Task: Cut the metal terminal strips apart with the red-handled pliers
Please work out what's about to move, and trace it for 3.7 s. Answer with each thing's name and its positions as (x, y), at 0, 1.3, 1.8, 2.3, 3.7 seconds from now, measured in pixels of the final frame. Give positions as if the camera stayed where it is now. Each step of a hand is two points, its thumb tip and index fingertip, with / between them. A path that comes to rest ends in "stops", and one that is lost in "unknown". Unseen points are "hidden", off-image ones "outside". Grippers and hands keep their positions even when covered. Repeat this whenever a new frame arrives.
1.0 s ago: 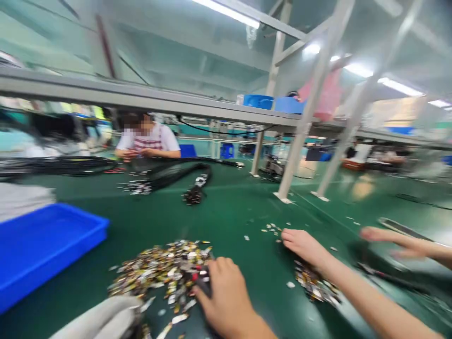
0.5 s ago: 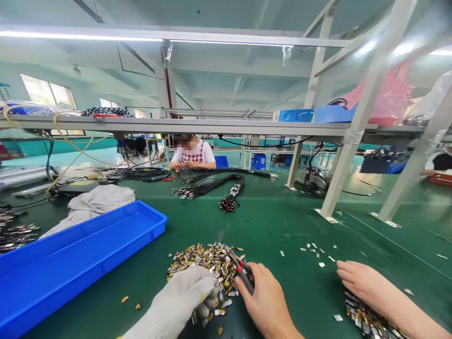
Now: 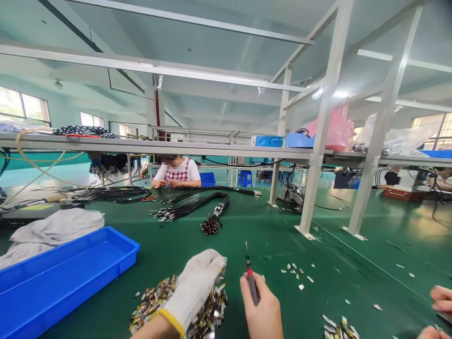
red-handled cutting pliers: (251, 277) (214, 321) (243, 294) outside (171, 330)
right hand: (242, 277)/(240, 281) (215, 329)/(214, 312) (235, 300)/(240, 301) outside outside

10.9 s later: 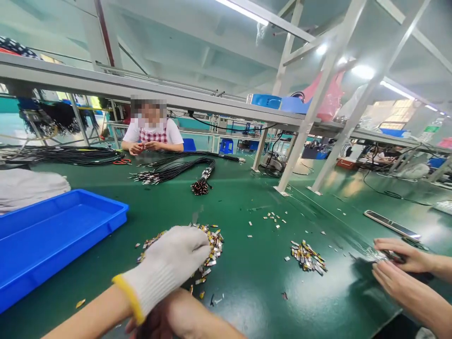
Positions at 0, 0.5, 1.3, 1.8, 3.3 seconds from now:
red-handled cutting pliers: (160, 301) (159, 321) (192, 252) (186, 256) (190, 266)
left hand: (206, 245)/(205, 258) (205, 203)/(207, 204) (158, 279)/(163, 280) unknown
right hand: (154, 310)/(125, 336) (162, 280)/(147, 298) (177, 257)/(182, 270) (168, 269)/(175, 274) (178, 276)/(186, 267)

